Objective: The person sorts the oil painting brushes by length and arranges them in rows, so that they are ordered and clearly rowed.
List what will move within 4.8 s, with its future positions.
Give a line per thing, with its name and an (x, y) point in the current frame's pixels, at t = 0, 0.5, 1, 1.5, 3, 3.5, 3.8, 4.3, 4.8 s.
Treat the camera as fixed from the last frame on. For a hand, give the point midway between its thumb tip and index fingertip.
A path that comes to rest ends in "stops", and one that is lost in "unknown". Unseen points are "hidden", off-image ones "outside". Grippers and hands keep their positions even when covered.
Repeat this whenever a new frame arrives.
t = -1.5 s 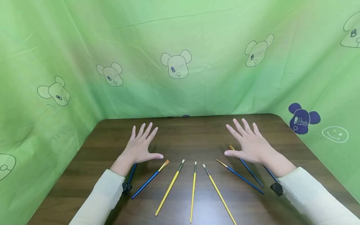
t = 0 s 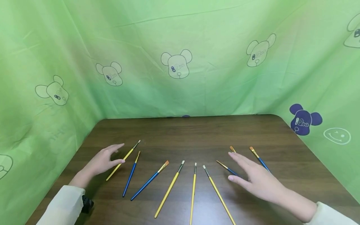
yellow long paintbrush: (123, 161) (123, 161) (123, 161) (123, 161) (124, 160) (124, 160) (124, 159) (127, 156) (140, 152)
yellow long paintbrush: (219, 195) (219, 195) (219, 195) (219, 195) (222, 195) (223, 195) (223, 192) (223, 179) (220, 166)
left hand: (134, 152) (135, 154) (136, 155) (138, 156) (139, 156) (138, 155) (137, 153) (141, 149) (153, 145)
right hand: (238, 164) (230, 180) (224, 186) (222, 189) (226, 190) (227, 189) (227, 185) (227, 173) (225, 162)

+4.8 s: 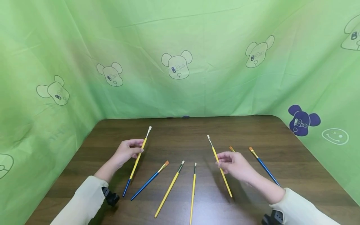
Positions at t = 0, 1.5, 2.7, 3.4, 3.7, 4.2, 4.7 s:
yellow long paintbrush: (141, 153) (185, 138) (191, 136) stops
yellow long paintbrush: (220, 166) (203, 136) (199, 135) stops
left hand: (153, 145) (195, 132) (202, 131) stops
right hand: (225, 162) (212, 132) (208, 131) stops

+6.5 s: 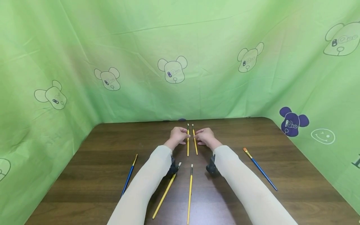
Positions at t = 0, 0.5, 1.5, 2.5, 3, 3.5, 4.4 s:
yellow long paintbrush: (190, 195) (190, 195) (190, 195) (190, 195) (191, 195) (195, 195) (201, 190)
left hand: (199, 134) (198, 135) (187, 163) (182, 180) stops
right hand: (205, 135) (206, 135) (205, 159) (200, 181) (197, 183) (198, 183) (203, 181)

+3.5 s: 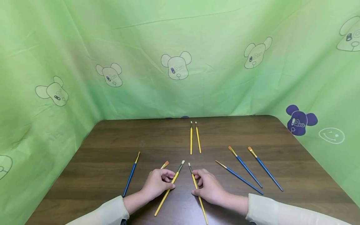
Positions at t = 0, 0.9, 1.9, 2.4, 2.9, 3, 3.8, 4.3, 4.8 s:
yellow long paintbrush with wide white bristles: (169, 188) (169, 186) (168, 185) (170, 181) (173, 175) (174, 173) (181, 153) (182, 141) (182, 136)
yellow long paintbrush: (198, 194) (204, 189) (205, 187) (207, 182) (209, 172) (209, 169) (211, 147) (210, 138) (208, 134)
left hand: (185, 181) (183, 181) (182, 178) (183, 174) (186, 167) (186, 165) (192, 146) (191, 135) (192, 131)
right hand: (201, 183) (206, 181) (210, 179) (211, 175) (214, 165) (215, 162) (218, 141) (218, 132) (218, 128)

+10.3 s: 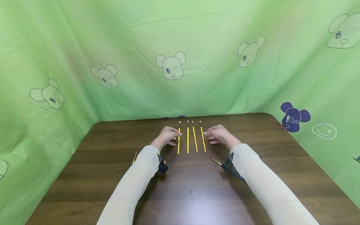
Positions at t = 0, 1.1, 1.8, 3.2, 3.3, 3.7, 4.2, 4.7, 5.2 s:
left hand: (190, 134) (178, 148) (167, 163) (164, 174) stops
right hand: (215, 132) (223, 142) (235, 158) (235, 169) stops

